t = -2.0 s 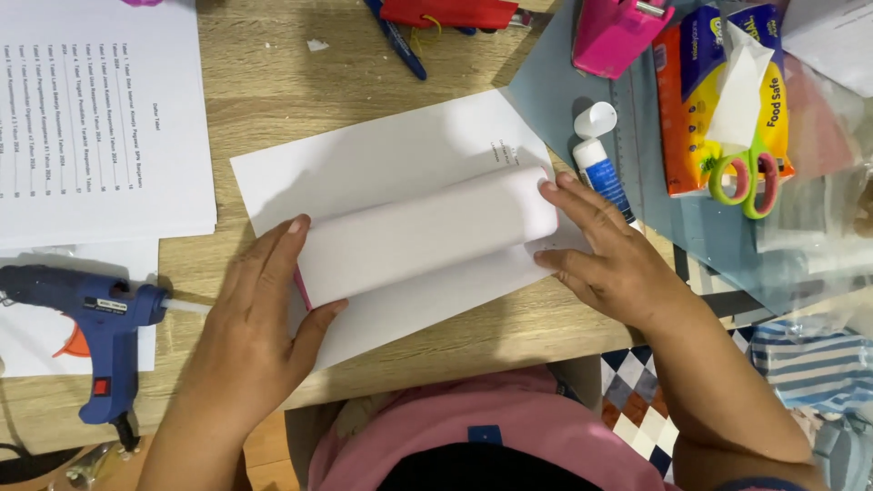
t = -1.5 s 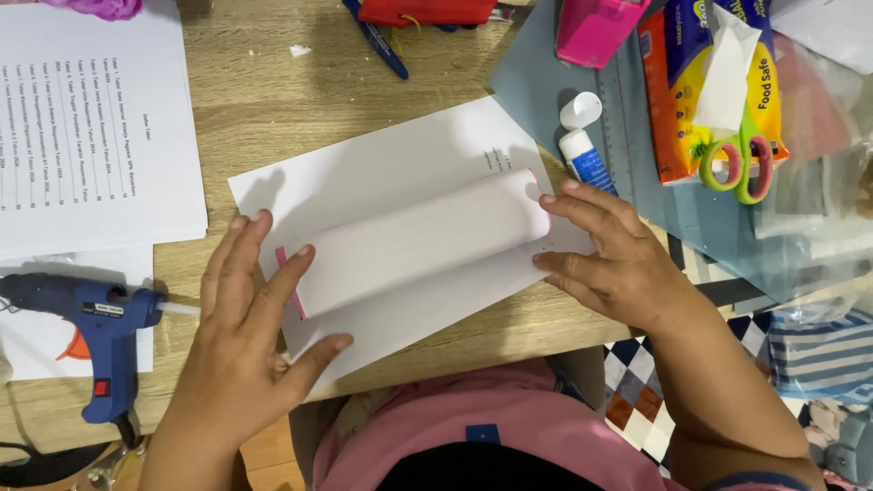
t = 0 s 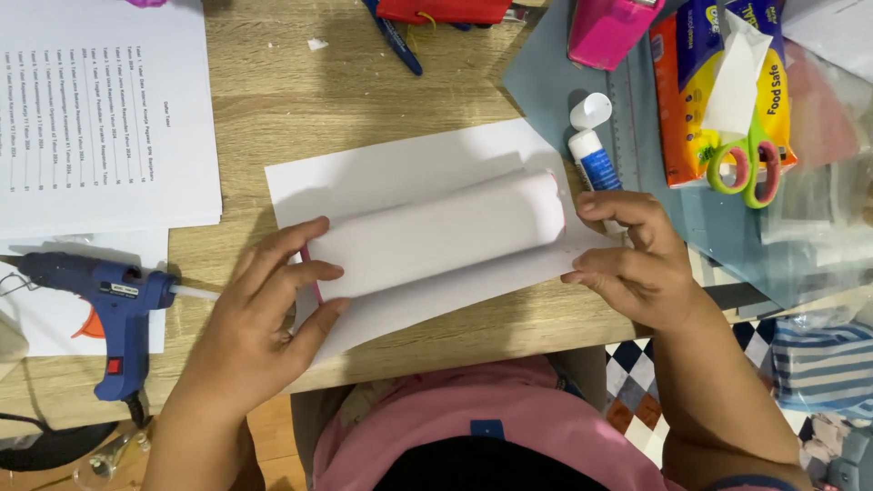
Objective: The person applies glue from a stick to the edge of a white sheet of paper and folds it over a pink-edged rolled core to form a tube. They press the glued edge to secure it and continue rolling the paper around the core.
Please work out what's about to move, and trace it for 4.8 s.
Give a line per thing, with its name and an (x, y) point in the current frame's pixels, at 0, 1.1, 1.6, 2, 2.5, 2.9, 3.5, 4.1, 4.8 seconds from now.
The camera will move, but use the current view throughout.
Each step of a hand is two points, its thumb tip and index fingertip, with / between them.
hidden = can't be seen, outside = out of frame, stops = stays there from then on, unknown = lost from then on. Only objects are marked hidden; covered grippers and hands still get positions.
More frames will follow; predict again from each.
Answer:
white paper sheet: (426, 229) (433, 224) (436, 224) (435, 222) (438, 222) (441, 223) (440, 221) stops
pink-edged rolled core: (434, 236) (448, 234) (451, 231) (450, 228) (449, 232) (450, 231) (449, 228) (454, 224) (456, 225)
left hand: (343, 301)/(335, 276) (348, 308)/(343, 287) (348, 287)/(321, 298) (345, 280)/(317, 293) (333, 273)/(312, 257) (371, 283)/(384, 286) (389, 296)/(437, 262) (395, 297)/(438, 261) (426, 296)/(423, 268)
right hand: (571, 277)/(577, 266) (568, 233)/(584, 235) (566, 230)/(583, 232) (563, 226)/(581, 233) (564, 225)/(582, 203) (561, 227)/(566, 224) (562, 222)/(576, 202) (474, 344)/(511, 251) (501, 310)/(522, 260)

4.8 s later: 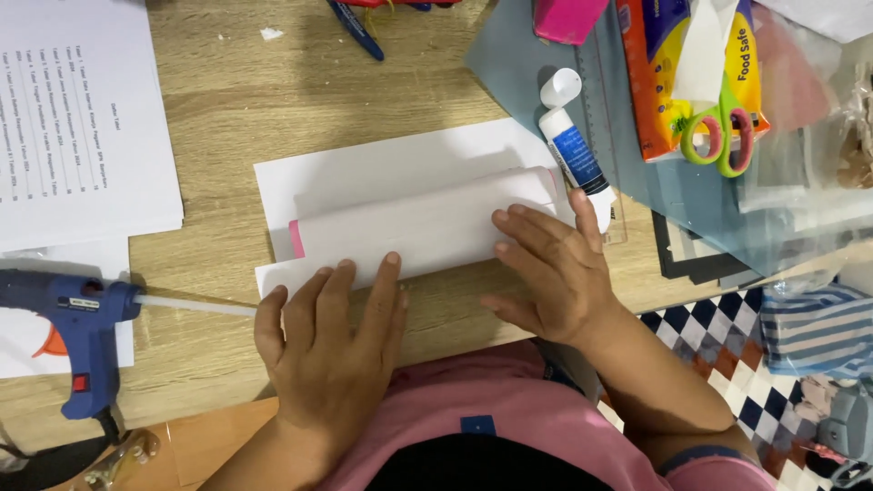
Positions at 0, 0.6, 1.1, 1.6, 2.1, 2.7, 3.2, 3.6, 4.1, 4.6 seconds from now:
white paper sheet: (416, 207) (415, 206) (416, 197) (421, 202) (405, 232) (407, 233) (400, 230) (396, 230) (404, 245) (397, 229)
pink-edged rolled core: (426, 214) (425, 213) (423, 207) (423, 205) (410, 219) stops
blue and white glue stick: (574, 154) (574, 154) (574, 154) (574, 154) (574, 154) (584, 167) (558, 269) (475, 260) (318, 122) (478, 258)
left hand: (399, 289)/(395, 260) (385, 268)/(404, 253) (454, 306)/(430, 243) (464, 301)/(429, 240) (439, 305)/(381, 259) (433, 289)/(387, 258) stops
right hand: (479, 297)/(496, 246) (496, 257)/(506, 233) (481, 292)/(496, 252) (587, 231)/(570, 170) (552, 304)/(531, 240) (595, 190)/(626, 151) (583, 294)/(654, 208) (485, 278)/(491, 214) (330, 153)/(322, 89) (488, 278)/(499, 213)

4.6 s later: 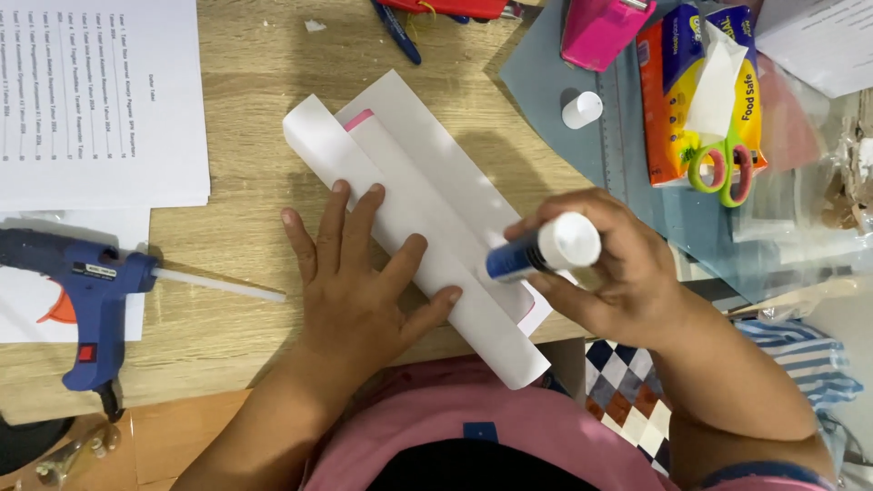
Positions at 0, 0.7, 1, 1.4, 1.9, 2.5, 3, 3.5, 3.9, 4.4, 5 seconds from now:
blue and white glue stick: (540, 250) (404, 108) (430, 150) (574, 290) (417, 118) (567, 287) (444, 152) (482, 197) (681, 226) (623, 137) (619, 157)
right hand: (521, 277)/(543, 214) (398, 143)/(404, 73) (421, 183)/(428, 118) (565, 314)/(584, 255) (405, 150)/(406, 93) (558, 312)/(568, 254) (435, 181)/(438, 118) (470, 229)/(482, 160) (662, 250)/(727, 219) (621, 179)/(615, 177) (538, 284)/(571, 253)

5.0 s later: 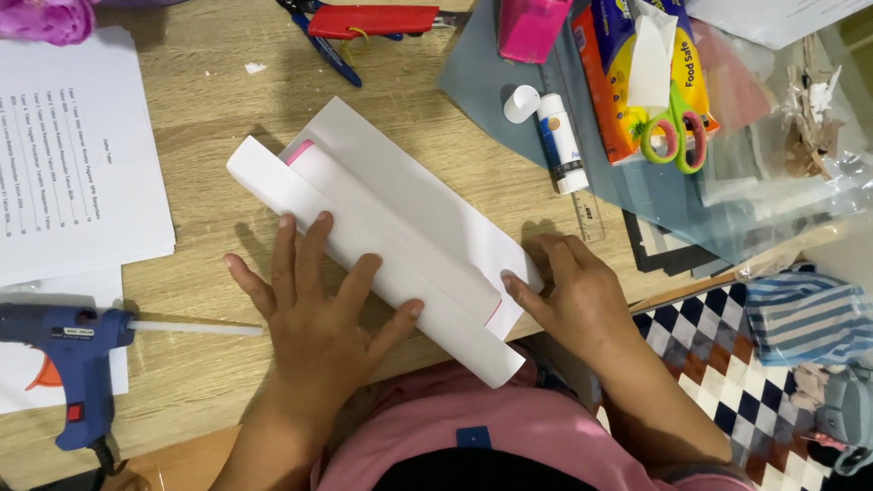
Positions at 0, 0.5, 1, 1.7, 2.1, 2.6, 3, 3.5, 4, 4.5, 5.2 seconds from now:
white paper sheet: (386, 243) (388, 247) (386, 260) (390, 263) (390, 267) (388, 266) (390, 266) (409, 265) (425, 243) (418, 241) (402, 244)
pink-edged rolled core: (391, 232) (393, 238) (394, 238) (400, 242) (402, 247) (402, 247) (402, 248) (404, 249) (421, 237) (415, 234) (392, 231)
left hand: (419, 296)/(376, 267) (421, 299)/(375, 270) (423, 303)/(376, 268) (424, 307)/(380, 269) (419, 305)/(379, 268) (408, 299)/(372, 261) (410, 304)/(377, 261) (407, 308)/(373, 259) (406, 299)/(390, 256) (442, 352)/(381, 256) (376, 373)/(328, 265)
right hand: (511, 280)/(539, 244) (507, 281)/(517, 275) (505, 312)/(505, 315) (522, 387)/(495, 316) (483, 322)/(477, 306) (465, 313)/(470, 273) (460, 315)/(448, 268) (471, 267)/(473, 217) (469, 266)/(470, 226) (444, 282)/(447, 249) (509, 258)/(519, 208)

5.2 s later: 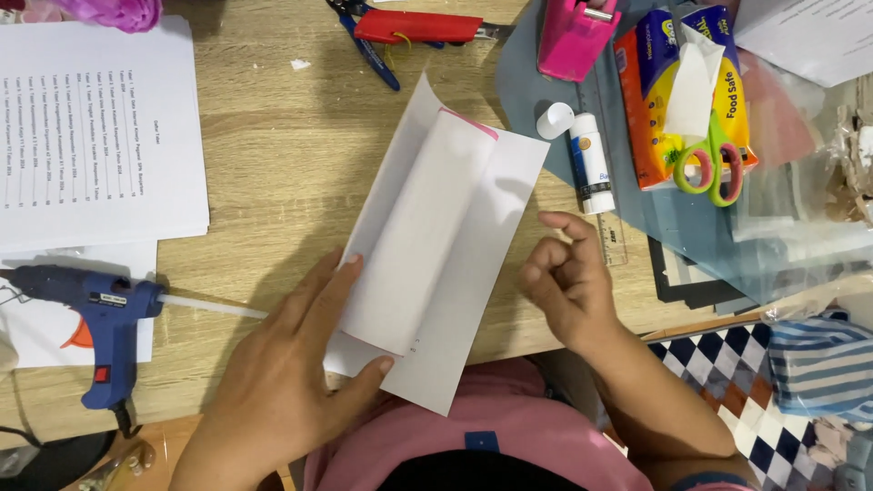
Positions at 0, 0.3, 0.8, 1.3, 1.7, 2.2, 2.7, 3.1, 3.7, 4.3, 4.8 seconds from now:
white paper sheet: (426, 245) (412, 237) (409, 244) (404, 242) (430, 251) (429, 264) (430, 267) (432, 218) (424, 221) stops
pink-edged rolled core: (417, 232) (418, 231) (414, 234) (430, 163) (437, 215) (432, 239) (432, 239) (430, 242) (423, 241) (430, 261) (427, 261)
left hand: (387, 368)/(352, 258) (337, 351)/(293, 251) (289, 319)/(297, 257) (283, 306)/(291, 268) (329, 332)/(352, 304) (325, 358)/(352, 330) (324, 322)/(332, 308) (318, 289)/(316, 271) (320, 288)/(311, 280) (328, 279)/(319, 276) (323, 266)/(315, 265)
right hand: (529, 271)/(544, 222) (570, 212)/(577, 166) (504, 132)/(429, 108) (534, 219)/(533, 93) (529, 284)/(564, 178) (564, 309)/(560, 295) (524, 375)/(518, 337) (560, 295)/(564, 283) (562, 251)/(566, 250) (551, 229)/(554, 221) (554, 222)/(555, 227)

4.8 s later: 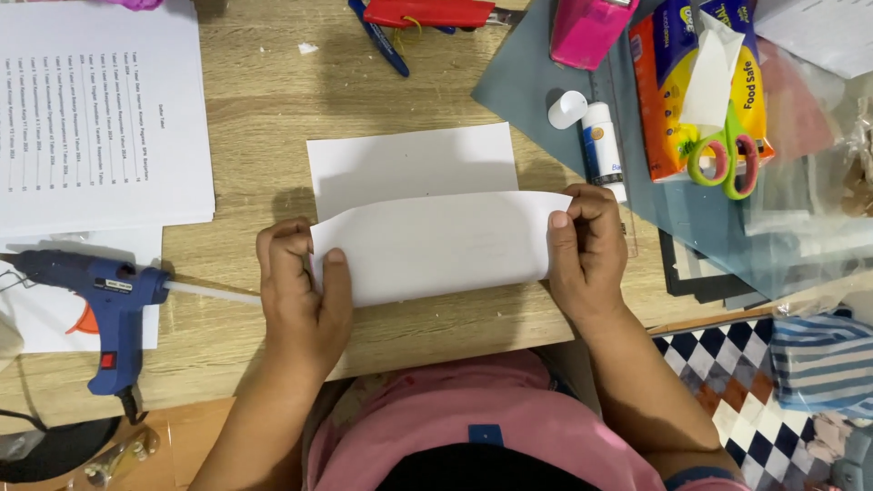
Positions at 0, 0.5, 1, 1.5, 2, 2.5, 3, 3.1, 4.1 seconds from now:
white paper sheet: (426, 214) (425, 215) (424, 216) (424, 216) (424, 214) (413, 211) (412, 196) (413, 193) (436, 206)
pink-edged rolled core: (434, 251) (436, 251) (433, 250) (433, 252) (437, 253) (431, 256) (431, 253) (430, 253) (409, 259)
left hand: (328, 256)/(320, 254) (327, 248)/(317, 253) (325, 251)/(320, 251) (325, 249)/(350, 224) (329, 248)/(341, 235) (323, 253)/(337, 241) (428, 301)/(415, 216) (434, 299)/(414, 217) (491, 337)/(476, 246)
right hand: (564, 214)/(565, 218) (553, 205)/(560, 215) (551, 203)/(554, 212) (550, 205)/(558, 211) (573, 224)/(568, 202) (446, 293)/(434, 227) (441, 294)/(427, 221) (438, 296)/(426, 224) (464, 320)/(489, 260)

